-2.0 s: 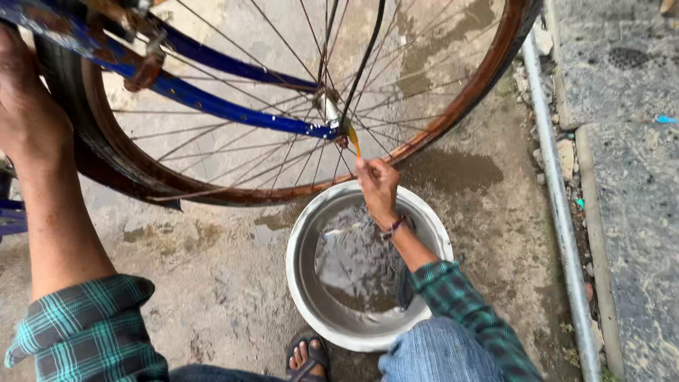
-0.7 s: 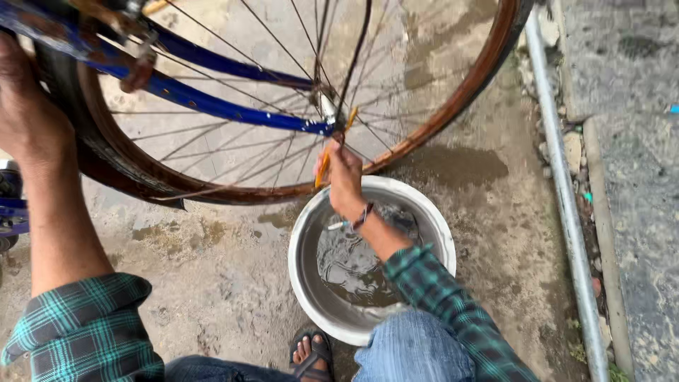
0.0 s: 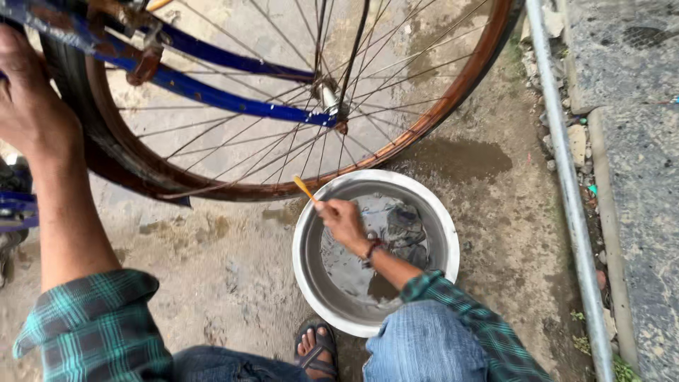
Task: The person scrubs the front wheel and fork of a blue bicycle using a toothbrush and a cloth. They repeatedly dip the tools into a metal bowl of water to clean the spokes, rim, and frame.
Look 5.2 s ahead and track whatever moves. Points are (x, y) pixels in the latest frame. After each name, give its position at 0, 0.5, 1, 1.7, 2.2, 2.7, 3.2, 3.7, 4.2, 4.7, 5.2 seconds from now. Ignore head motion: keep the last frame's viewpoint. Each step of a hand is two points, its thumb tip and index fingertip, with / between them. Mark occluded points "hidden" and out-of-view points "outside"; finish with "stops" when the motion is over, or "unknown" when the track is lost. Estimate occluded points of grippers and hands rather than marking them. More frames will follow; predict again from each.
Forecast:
yellow-orange toothbrush: (308, 192) (363, 140) (345, 103) (460, 119) (422, 197) (387, 269) (346, 114) (355, 116) (365, 149) (354, 120) (315, 163)
left hand: (7, 53)/(50, 71) (20, 62)/(60, 67) (30, 55)/(52, 57) (40, 50)/(36, 31) (37, 44)/(47, 37) (43, 62)/(53, 62) (45, 60)/(52, 62) (59, 65)/(55, 57) (37, 61)/(58, 46) (30, 57)/(58, 44) (25, 60)/(50, 37)
right hand: (319, 206)/(325, 220) (380, 154)/(381, 156) (364, 134)/(375, 153) (466, 105)/(453, 102) unknown

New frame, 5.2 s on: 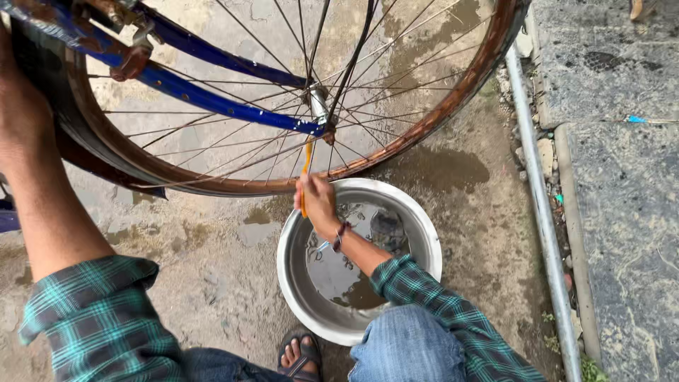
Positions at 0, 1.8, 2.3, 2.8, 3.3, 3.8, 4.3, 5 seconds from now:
yellow-orange toothbrush: (307, 172) (359, 274) (335, 103) (373, 142) (340, 121) (345, 132) (320, 162) (333, 218)
blue bicycle with rusty front wheel: (233, 108) hidden (232, 87) (248, 109) (235, 105) (238, 100) (234, 101) (248, 99)
right hand: (314, 168)/(307, 178) (382, 275)/(378, 264) (360, 125)/(365, 122) (372, 150)/(374, 157) (358, 150)/(358, 151) (350, 148)/(349, 159) (319, 157)/(308, 171) (337, 235)/(330, 233)

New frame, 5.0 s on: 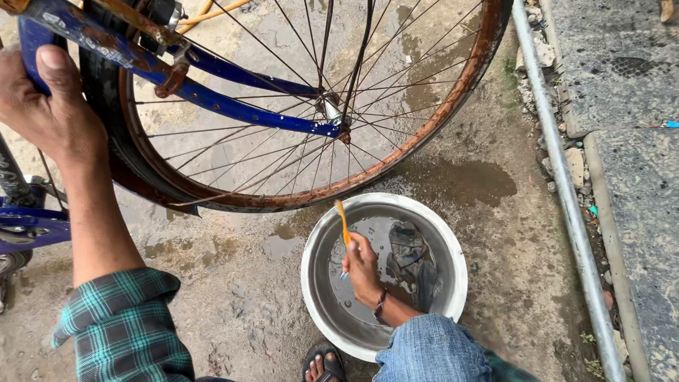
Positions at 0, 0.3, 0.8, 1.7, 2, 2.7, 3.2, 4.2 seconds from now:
yellow-orange toothbrush: (345, 226) (345, 208) (355, 167) (323, 155) (347, 242) (375, 145) (367, 145) (363, 250)
left hand: (61, 76)/(68, 78) (56, 68)/(69, 77) (59, 74)/(68, 77) (52, 77)/(67, 84) (35, 67)/(53, 73) (49, 73)/(60, 84) (62, 82)/(70, 76) (63, 76)/(68, 78)
right hand: (349, 242)/(342, 241) (348, 226)/(344, 228) (351, 180)/(342, 187) (334, 176)/(335, 186) (351, 255)/(354, 260) (378, 156)/(384, 172) (373, 146)/(379, 154) (366, 260)/(364, 262)

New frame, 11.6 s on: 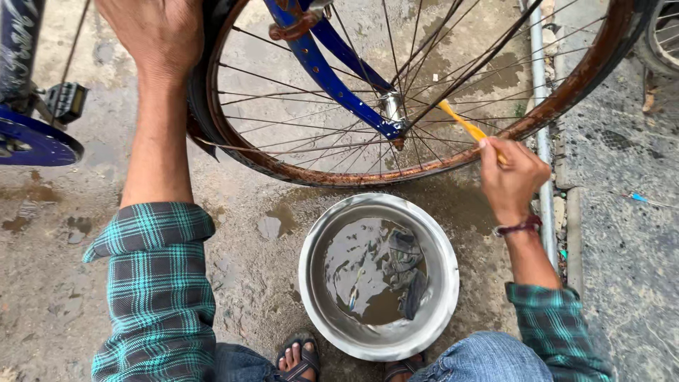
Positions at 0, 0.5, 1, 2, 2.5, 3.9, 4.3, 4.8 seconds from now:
yellow-orange toothbrush: (470, 128) (482, 148) (411, 168) (387, 116) (393, 129) (370, 163) (364, 139) (375, 141)
blue bicycle with rusty front wheel: hidden (331, 87) (300, 85) (307, 88) (317, 91) (343, 83) (349, 77) (351, 84)
right hand: (481, 135)/(482, 134) (489, 167)/(486, 167) (421, 186)/(417, 186) (395, 125)/(391, 140) (405, 148)/(399, 161) (369, 178)/(362, 183) (359, 154)/(352, 160) (371, 142)/(363, 142)

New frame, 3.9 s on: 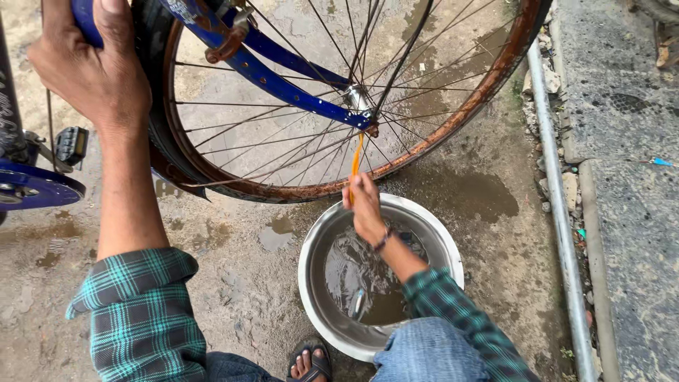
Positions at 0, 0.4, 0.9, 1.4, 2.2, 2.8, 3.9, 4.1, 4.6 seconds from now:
yellow-orange toothbrush: (356, 161) (346, 139) (357, 139) (356, 158) (375, 105) (409, 95) (375, 109) (403, 90) (393, 248)
blue bicycle with rusty front wheel: (292, 93) (291, 88) (294, 94) (291, 95) (278, 101) (281, 101) (276, 111) (278, 99) (279, 102)
left hand: (114, 14)/outside (106, 4)/outside (110, 1)/outside (110, 10)/(99, 18) (95, 13)/(78, 46) (94, 21)/(100, 48) (77, 24)/(92, 31) (83, 17)/(92, 37) (95, 26)/(78, 48)
right hand: (358, 177)/(351, 182) (343, 154)/(337, 162) (352, 141)/(345, 143) (359, 168)/(351, 172) (416, 91)/(412, 100) (439, 79)/(439, 88) (435, 81)/(427, 96) (433, 70)/(427, 81) (421, 237)/(419, 237)

